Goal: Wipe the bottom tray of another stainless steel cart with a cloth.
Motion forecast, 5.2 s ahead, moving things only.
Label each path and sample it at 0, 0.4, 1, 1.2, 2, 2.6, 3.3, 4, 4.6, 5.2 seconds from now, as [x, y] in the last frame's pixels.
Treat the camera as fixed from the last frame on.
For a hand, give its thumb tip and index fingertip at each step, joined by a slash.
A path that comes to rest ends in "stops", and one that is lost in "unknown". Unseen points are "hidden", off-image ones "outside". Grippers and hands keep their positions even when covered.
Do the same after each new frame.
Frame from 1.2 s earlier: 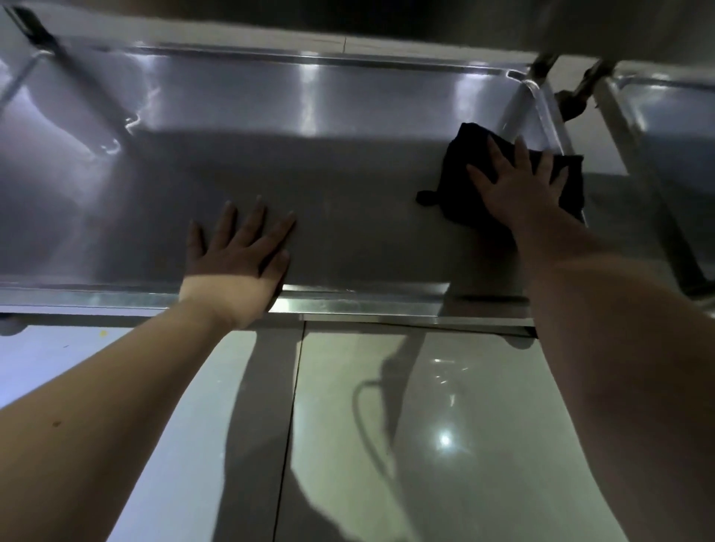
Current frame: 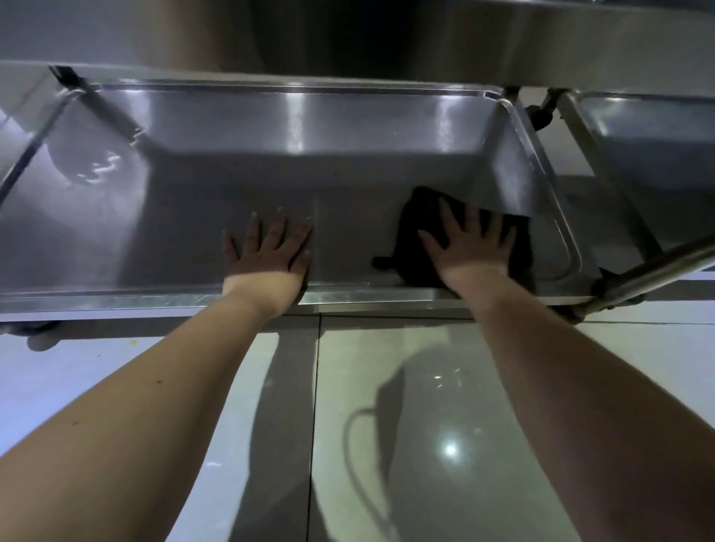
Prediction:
black cloth: [460, 242] [384, 253] [208, 244] [303, 235] [206, 236] [261, 162] [259, 234] [131, 252] [70, 213] [79, 276]
left hand: [302, 249]/[306, 216] [191, 225]/[189, 198] [136, 225]/[151, 195] [147, 219]/[158, 189] [71, 221]/[80, 188] [79, 218]/[77, 184] [71, 218]/[79, 191] [123, 207]/[136, 187] [118, 195]/[106, 164] [127, 263]/[134, 231]
right hand: [422, 231]/[445, 200] [340, 249]/[356, 211] [153, 242]/[176, 204] [265, 227]/[285, 193] [156, 227]/[179, 190] [224, 155]/[246, 130] [219, 226]/[239, 191] [195, 217]/[206, 188] [181, 256]/[189, 217] [187, 239]/[198, 212]

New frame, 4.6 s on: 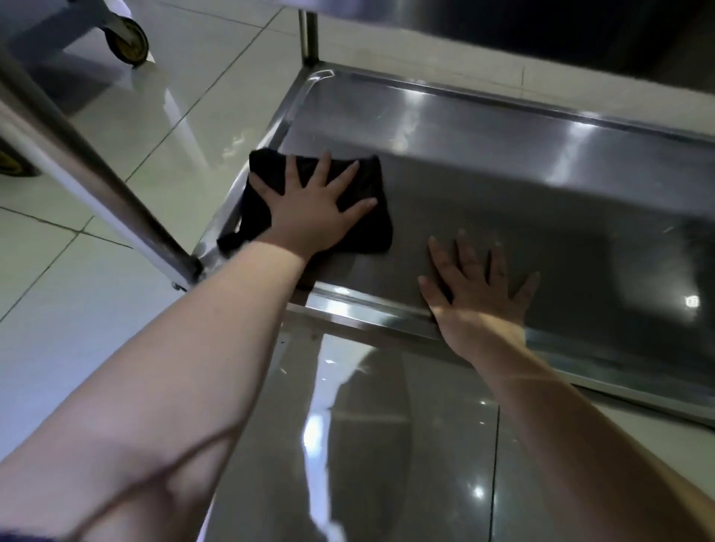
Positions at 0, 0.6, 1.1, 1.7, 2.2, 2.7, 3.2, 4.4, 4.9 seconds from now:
black cloth: [315, 204] [333, 278] [350, 287] outside hidden hidden hidden hidden hidden
left hand: [372, 198]/[355, 160] [390, 280]/[388, 241] [317, 238]/[320, 222] outside unknown
right hand: [424, 278]/[435, 236] [435, 261]/[442, 232] [404, 264]/[401, 236] outside unknown

